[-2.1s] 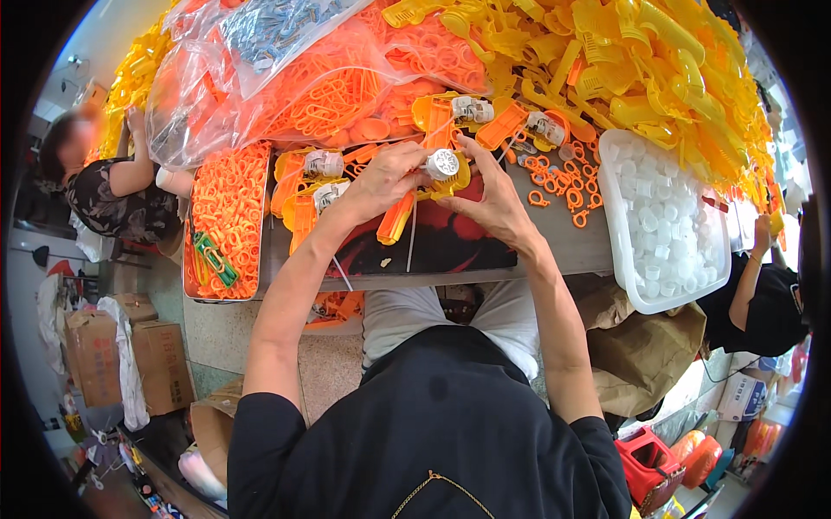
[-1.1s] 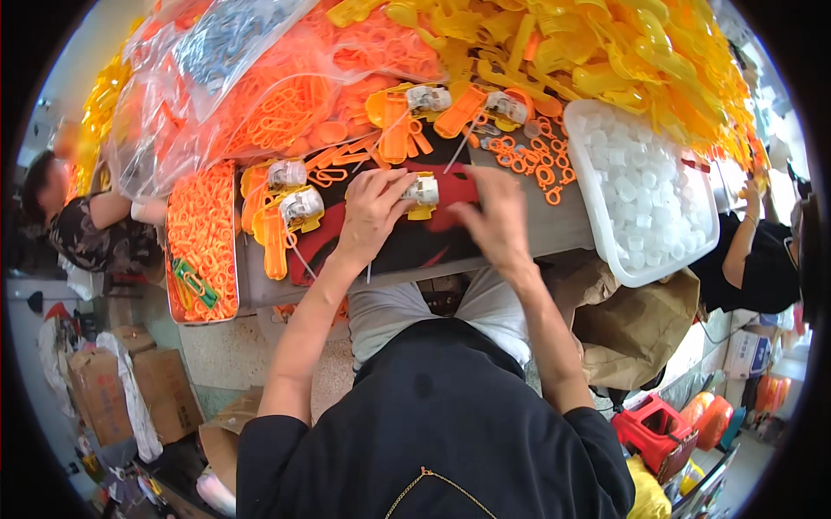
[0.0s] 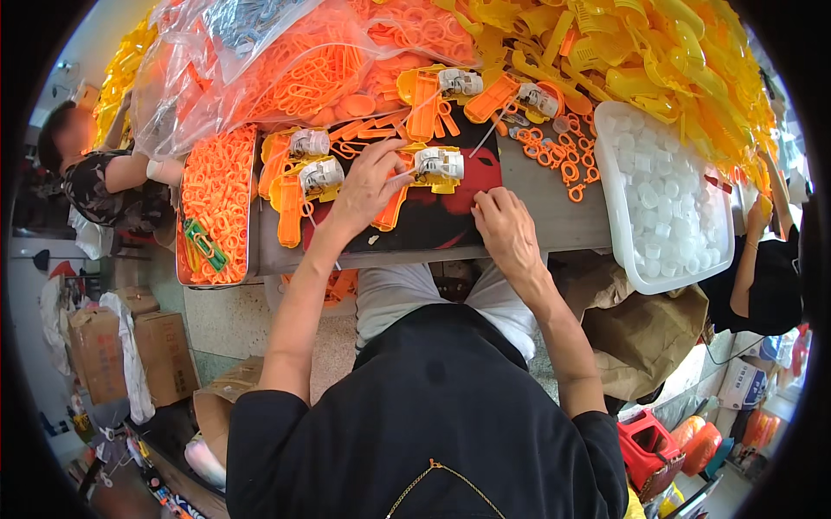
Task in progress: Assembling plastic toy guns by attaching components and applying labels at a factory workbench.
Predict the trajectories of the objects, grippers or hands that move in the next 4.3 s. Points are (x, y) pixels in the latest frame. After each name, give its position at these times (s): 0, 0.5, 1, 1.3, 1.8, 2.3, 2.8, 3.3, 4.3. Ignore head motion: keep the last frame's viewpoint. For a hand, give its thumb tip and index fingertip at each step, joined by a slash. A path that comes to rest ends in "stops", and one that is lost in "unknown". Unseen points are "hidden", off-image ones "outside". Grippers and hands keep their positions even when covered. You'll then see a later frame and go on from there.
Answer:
yellow toy gun half with orange lever and white mechanism: (418, 171) (423, 167) (425, 169) (424, 168) (427, 170) (415, 165) (412, 163) (455, 182) (552, 136)
small orange ring: (484, 202) (491, 196) (421, 190) (423, 191) (425, 189) (406, 193) (407, 191) (466, 204) hidden
left hand: (410, 179)/(397, 172) (415, 176)/(405, 167) (416, 175)/(407, 164) (415, 174)/(406, 163) (424, 180)/(410, 168) (402, 175)/(405, 165) (400, 177)/(416, 160) (425, 205)/(421, 169) (474, 185)/(480, 142)
right hand: (474, 213)/(476, 204) (495, 218)/(487, 197) (429, 205)/(424, 187) (434, 205)/(426, 184) (439, 218)/(425, 189) (439, 178)/(428, 149) (431, 173)/(429, 147) (498, 187)/(497, 160) (605, 10)/outside

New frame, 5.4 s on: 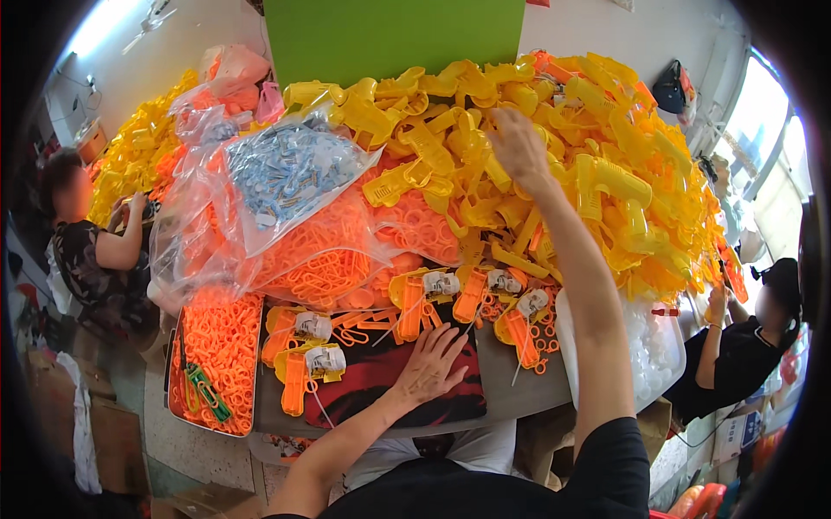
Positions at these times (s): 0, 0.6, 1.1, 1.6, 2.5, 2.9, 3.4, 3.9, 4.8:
yellow toy gun shell: hidden hidden (522, 84) (425, 400) (387, 344) (386, 343) (394, 346) stops
white gear mechanism with pull strip: hidden hidden hidden hidden (294, 432) (296, 428) (336, 445) (402, 402) (430, 403)
orange plastic lever: hidden hidden hidden hidden hidden hidden (356, 479) (409, 446) (416, 418)
left hand: (464, 370)/(464, 336) (472, 378)/(471, 341) (483, 377)/(485, 347) (413, 397)/(408, 370) (304, 437)/(285, 430) (298, 433)/(286, 426) (341, 451)/(324, 428) (395, 408)/(405, 390) (428, 360)/(426, 345)
right hand: (488, 131)/(497, 106) (461, 107)/(455, 102) (537, 79)/(529, 70) (466, 400)/(436, 375) (414, 374)/(412, 349) (416, 375)/(413, 355) (338, 454)/(329, 424) (414, 389)/(394, 386) (456, 364)/(448, 369)

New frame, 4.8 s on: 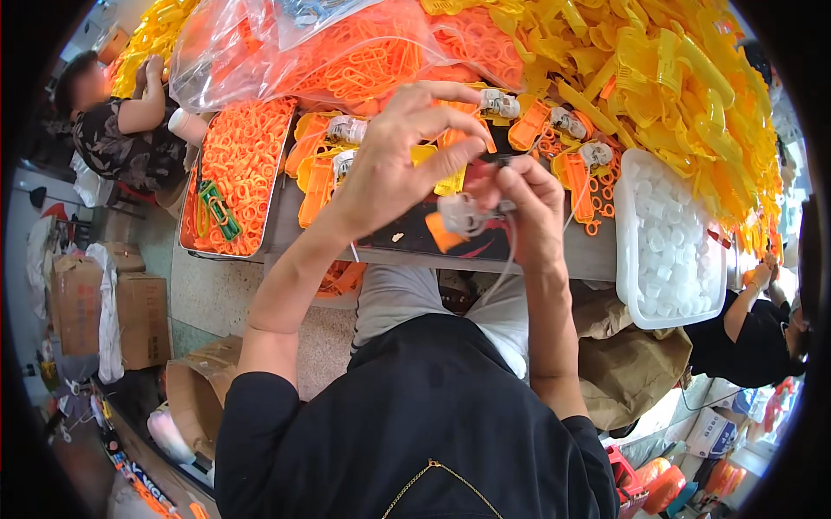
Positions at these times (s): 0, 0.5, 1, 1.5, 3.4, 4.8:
white gear mechanism with pull strip: (464, 214) (483, 209) (496, 205) (495, 205) (484, 178) hidden
orange plastic lever: (444, 232) (494, 231) (527, 230) (527, 232) (425, 190) (435, 182)
left hand: (469, 154)/(468, 135) (409, 166)/(407, 144) (429, 175)/(435, 154) (428, 168)/(443, 149) (428, 190)/(417, 165) (438, 203)/(437, 190)
right hand: (501, 168)/(492, 174) (462, 193)/(464, 190) (471, 185)/(476, 185) (474, 186)/(480, 187) (469, 206)/(467, 184) (463, 175)/(449, 159)

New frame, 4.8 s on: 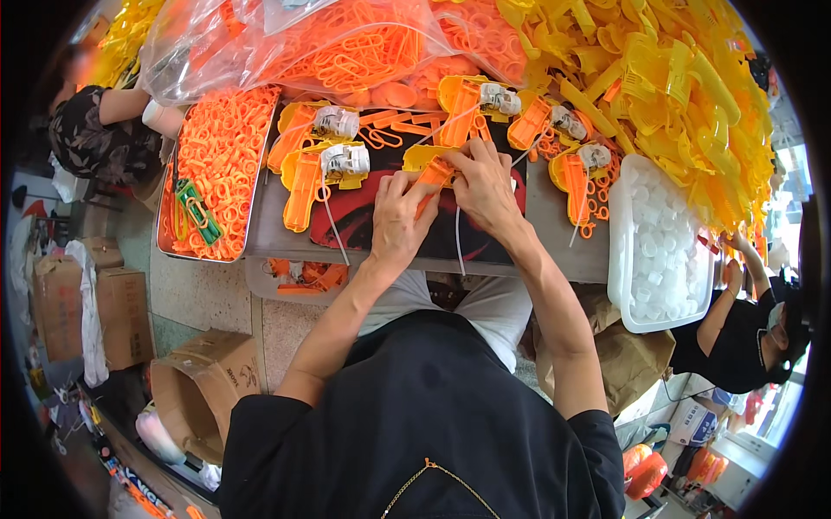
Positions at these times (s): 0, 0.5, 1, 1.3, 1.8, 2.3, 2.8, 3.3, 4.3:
yellow toy gun shell: (428, 165) (435, 168) (432, 169) (429, 169) (426, 171) (444, 177) (452, 185) (454, 178) (452, 186)
white gear mechanism with pull strip: hidden hidden hidden hidden hidden (477, 195) (475, 195) (474, 170) (476, 169)
orange plastic lever: (431, 179) (417, 175) (419, 177) (420, 178) (412, 186) (413, 186) hidden hidden (409, 209)
left hand: (433, 201)/(433, 188) (421, 189)/(421, 178) (423, 195)/(425, 179) (424, 194)/(420, 179) (395, 180)/(391, 174) (385, 261)/(385, 251) (445, 175)/(453, 170) (447, 178)/(450, 168) (444, 153)/(462, 129)
right hand: (461, 173)/(446, 155) (459, 194)/(454, 169) (455, 191)/(453, 169) (452, 192)/(442, 165) (454, 194)/(442, 165) (486, 219)/(509, 186) (472, 214)/(488, 186) (469, 191)/(492, 185) (472, 191)/(494, 175)

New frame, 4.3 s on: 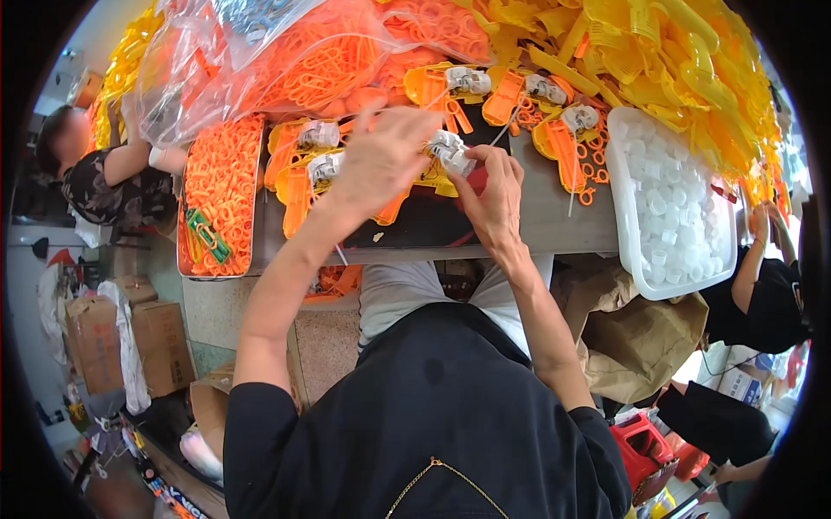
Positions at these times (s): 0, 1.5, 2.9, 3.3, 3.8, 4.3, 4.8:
white gear mechanism with pull strip: (452, 153) (444, 164) (438, 148) (439, 146) (436, 144) (447, 175) (454, 162)
orange plastic lever: (393, 205) hidden (386, 197) (384, 200) (392, 197) (401, 193) (409, 190)
left hand: (413, 145)/(424, 117) (423, 176)/(440, 144) (418, 162)/(438, 132) (419, 162)/(435, 130) (417, 161)/(433, 133) (432, 183)/(437, 159) (402, 167)/(405, 156)
right hand: (453, 176)/(470, 156) (442, 194)/(454, 150) (433, 184)/(452, 125) (430, 181)/(452, 123) (417, 180)/(446, 117) (532, 207)/(546, 189) (580, 201)/(590, 191)

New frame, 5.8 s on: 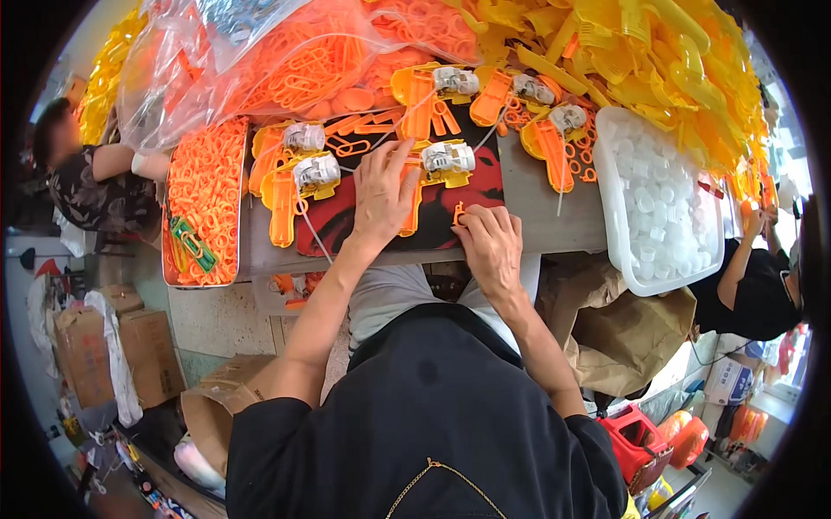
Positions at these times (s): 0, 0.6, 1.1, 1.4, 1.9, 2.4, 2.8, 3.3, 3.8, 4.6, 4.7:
yellow toy gun shell: (426, 166) (425, 168) (415, 166) (416, 165) (408, 157) (409, 166) (441, 176) (470, 143) (501, 143) stops
white gear mechanism with pull strip: (448, 158) (447, 159) (437, 159) (429, 157) (430, 155) (426, 161) (465, 175) (495, 161) (531, 144) stops
orange plastic lever: (412, 201) (410, 201) (390, 192) (390, 182) (390, 165) (398, 175) (423, 191) (465, 156) (482, 157) stops
small orange ring: (460, 214) (426, 188) (408, 189) (410, 188) (408, 189) (406, 190) (441, 202) (465, 185) (488, 169) hidden hidden
left hand: (414, 170)/(409, 142) (424, 173)/(409, 142) (411, 168)/(406, 137) (418, 164)/(411, 152) (415, 197)/(425, 176) (392, 161)/(402, 141) (415, 186)/(412, 184) (466, 213)/(465, 171) (459, 221)/(446, 177) (476, 232)/(462, 183) (481, 228)/(467, 180)
right hand: (460, 229)/(463, 217) (436, 207)/(428, 187) (432, 198)/(427, 173) (442, 178)/(439, 146) (434, 171)/(438, 146) (439, 179)/(442, 153) (474, 195)/(480, 167) (483, 164)/(486, 133) (695, 80)/(695, 70) outside outside

